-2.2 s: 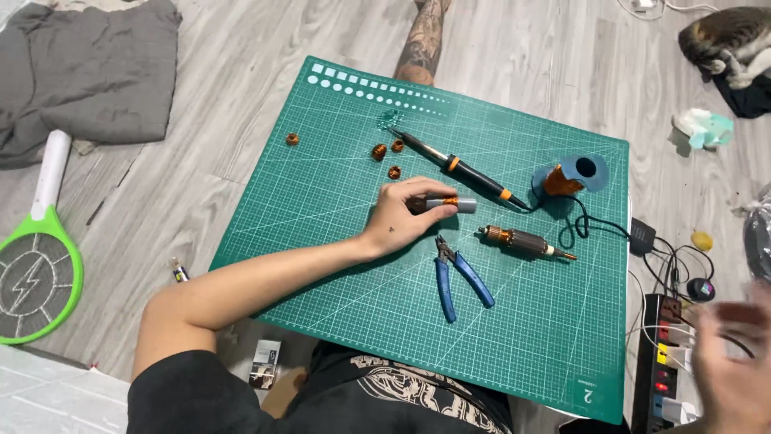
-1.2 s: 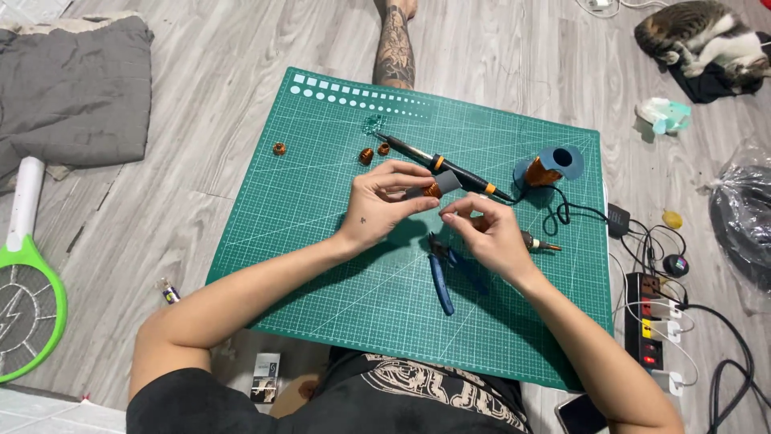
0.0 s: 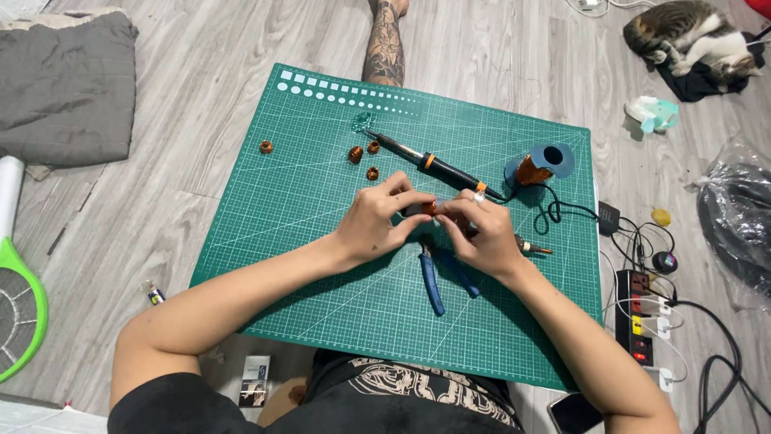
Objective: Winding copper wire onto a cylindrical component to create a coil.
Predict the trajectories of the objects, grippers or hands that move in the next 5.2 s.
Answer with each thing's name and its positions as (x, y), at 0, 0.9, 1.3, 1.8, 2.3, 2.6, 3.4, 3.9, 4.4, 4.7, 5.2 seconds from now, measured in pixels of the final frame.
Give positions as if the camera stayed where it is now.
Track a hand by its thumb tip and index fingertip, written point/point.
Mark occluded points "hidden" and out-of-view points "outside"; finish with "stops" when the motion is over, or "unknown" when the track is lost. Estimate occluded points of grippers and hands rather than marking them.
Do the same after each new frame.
gray tube wound with copper wire: (429, 210) (431, 209) (418, 202) (412, 196) (394, 176) (391, 171) (357, 144) (319, 108) (296, 97) (273, 84) (262, 93)
electric motor armature: (512, 244) (512, 244) (501, 240) (489, 237) (496, 220) (484, 228) (486, 222) (488, 219) (490, 224) (500, 231) (484, 222)
left hand: (428, 223)/(432, 199) (434, 215)/(446, 197) (438, 216)/(442, 196) (429, 205)/(428, 174) (409, 187)/(407, 157) (406, 181)/(407, 146) (365, 149)/(363, 125) (332, 115)/(325, 89) (305, 104)/(298, 82) (284, 91)/(275, 69) (268, 101)/(260, 82)
right hand: (440, 218)/(440, 209) (439, 221)/(468, 221) (455, 237)/(471, 217) (484, 253)/(483, 232) (482, 235)/(487, 209) (476, 239)/(478, 216) (473, 232)/(483, 207) (482, 232)/(487, 213) (492, 238)/(490, 218) (500, 233)/(488, 215) (485, 234)/(483, 198)

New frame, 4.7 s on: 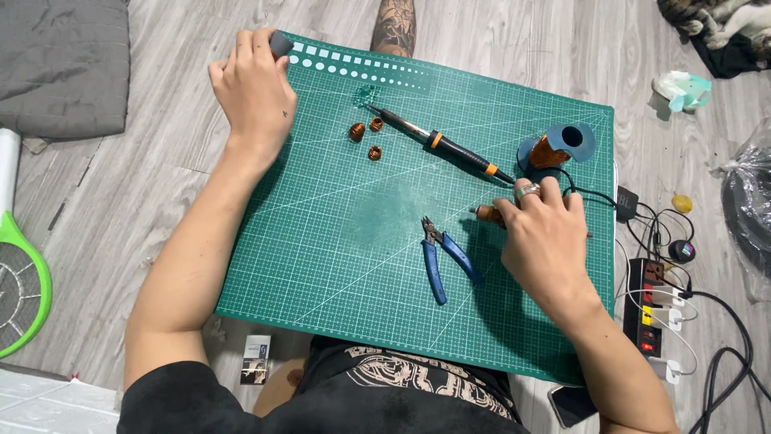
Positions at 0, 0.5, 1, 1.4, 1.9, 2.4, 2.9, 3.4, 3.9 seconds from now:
gray tube wound with copper wire: (271, 51) (260, 61) (349, 93) (392, 139) (374, 124) (414, 169) (416, 175) (416, 186) (414, 201)
electric motor armature: (516, 219) (499, 209) (493, 194) (478, 201) (453, 201) (462, 198) (483, 193) (479, 191) (486, 184)
left hand: (283, 60)/(273, 34) (267, 71)/(257, 49) (344, 72)/(371, 63) (387, 112)/(423, 115) (363, 101)/(398, 93) (421, 165)/(443, 145) (422, 167)/(438, 157) (437, 194)/(441, 175) (425, 211)/(437, 181)
right hand: (515, 220)/(503, 201) (498, 221)/(498, 182) (498, 206)/(475, 183) (463, 214)/(454, 197) (437, 218)/(426, 207) (459, 205)/(444, 197) (469, 199)/(483, 172) (470, 204)/(484, 171) (481, 197)/(489, 160)

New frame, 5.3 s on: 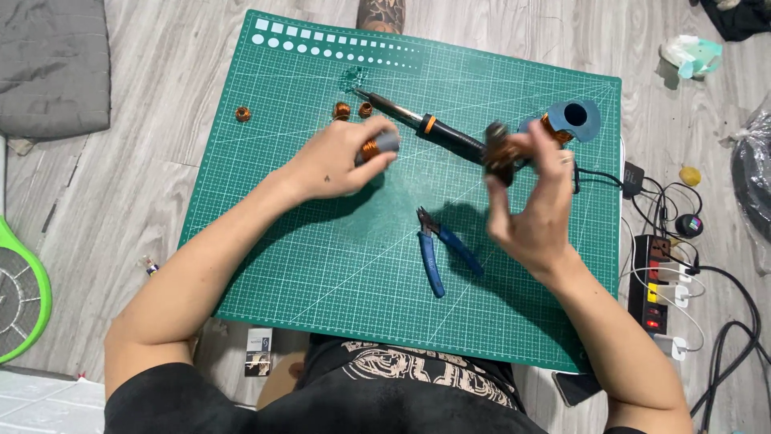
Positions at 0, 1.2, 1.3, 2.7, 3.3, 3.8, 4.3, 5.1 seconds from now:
gray tube wound with copper wire: (372, 148) (293, 48) (317, 65) (428, 222) (417, 194) (411, 170) (423, 222) (390, 150)
electric motor armature: (501, 157) (509, 179) (507, 180) (513, 204) stops
left hand: (389, 149)/(388, 134) (308, 47)/(321, 31) (329, 66)/(341, 50) (430, 244)/(447, 214) (429, 215)/(422, 187) (419, 186)/(422, 157) (429, 238)/(442, 213) (398, 165)/(392, 150)
right hand: (489, 176)/(522, 137) (510, 198)/(490, 132) (501, 198)/(486, 133) (456, 195)/(452, 183) (441, 208)/(446, 199) (456, 205)/(434, 193) (456, 195)/(449, 186) (463, 179)/(457, 167)

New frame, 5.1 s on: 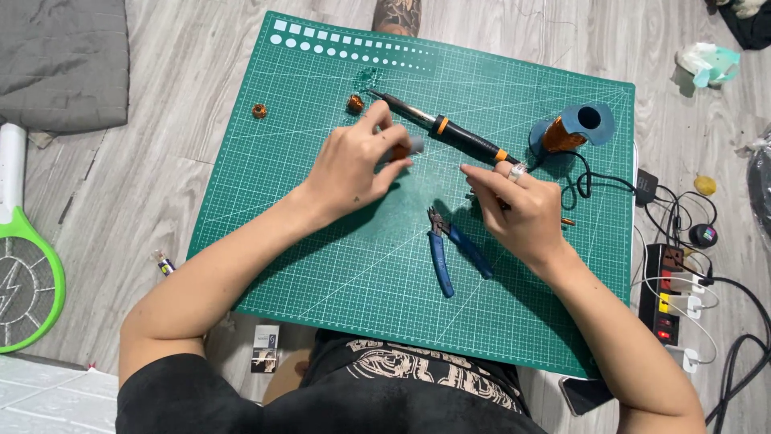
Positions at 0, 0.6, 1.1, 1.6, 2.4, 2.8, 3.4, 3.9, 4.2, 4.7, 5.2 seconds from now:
gray tube wound with copper wire: (399, 149) (378, 109) (385, 124) (396, 157) (418, 229) (405, 157) (404, 134) (424, 217) (424, 217) (421, 198) (431, 178)
left hand: (407, 164)/(401, 149) (393, 119)/(382, 102) (394, 145)/(389, 116) (401, 179)/(408, 148) (420, 247)/(434, 222) (417, 166)/(403, 152) (415, 145)/(410, 123) (430, 214)/(443, 210) (434, 228)/(455, 183) (432, 214)/(429, 194) (439, 189)/(447, 165)
right hand: (472, 179)/(465, 167) (465, 205)/(433, 188) (463, 218)/(424, 197) (469, 207)/(433, 188) (479, 173)/(476, 160) (478, 177)/(469, 167) (464, 205)/(434, 177) (460, 196)/(446, 179) (453, 194)/(459, 186) (450, 196)/(460, 192) (455, 203)/(449, 199)

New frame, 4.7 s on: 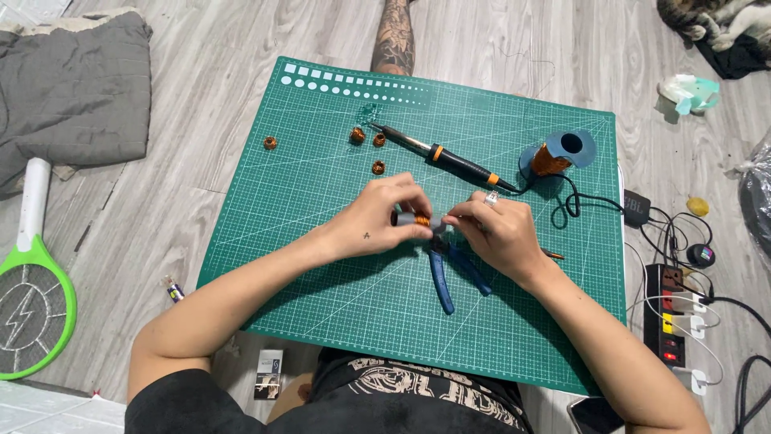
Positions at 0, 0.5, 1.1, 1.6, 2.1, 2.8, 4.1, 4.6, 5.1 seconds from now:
gray tube wound with copper wire: (419, 221) (428, 201) (427, 217) (422, 195) (423, 188) (396, 157) (338, 100) (351, 107) (355, 110)
electric motor armature: (512, 228) (512, 228) (512, 228) (499, 235) (487, 241) (505, 206) (451, 243) (451, 254) (448, 262)
left hand: (430, 236)/(427, 217) (436, 212)/(443, 190) (440, 235)/(450, 205) (434, 205)/(440, 179) (429, 198)/(435, 170) (397, 155)/(403, 132) (344, 105)/(341, 77) (352, 114)/(353, 85) (353, 120)/(359, 91)
right hand: (446, 219)/(456, 215) (452, 225)/(446, 221) (450, 221)/(459, 218) (446, 236)/(446, 213) (474, 252)/(474, 228) (489, 211)/(489, 187) (446, 261)/(424, 219) (440, 275)/(422, 250) (435, 275)/(434, 250)

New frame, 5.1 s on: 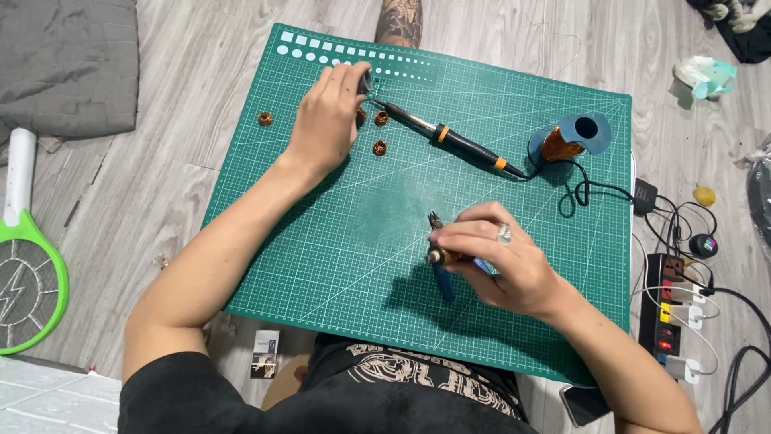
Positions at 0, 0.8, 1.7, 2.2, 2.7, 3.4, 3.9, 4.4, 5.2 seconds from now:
gray tube wound with copper wire: (359, 86) (281, 36) (242, 44) (218, 39) (241, 31) (434, 186) (420, 178) (401, 149) (376, 130)
electric motor armature: (459, 256) (461, 228) (503, 189) (502, 214) (473, 239) (471, 221) (476, 210) (482, 210) (512, 198)
left hand: (357, 96)/(365, 65) (285, 49)/(278, 13) (247, 56)/(235, 29) (224, 68)/(211, 29) (251, 36)/(248, 16) (433, 184)/(462, 165) (428, 173)/(446, 154) (402, 139)/(429, 115) (382, 118)/(400, 99)
right hand: (441, 265)/(441, 239) (460, 242)/(441, 212) (484, 199)/(492, 166) (489, 216)/(471, 192) (463, 255)/(436, 228) (467, 237)/(446, 207) (460, 224)/(446, 199) (467, 223)/(455, 187) (503, 202)/(480, 177)

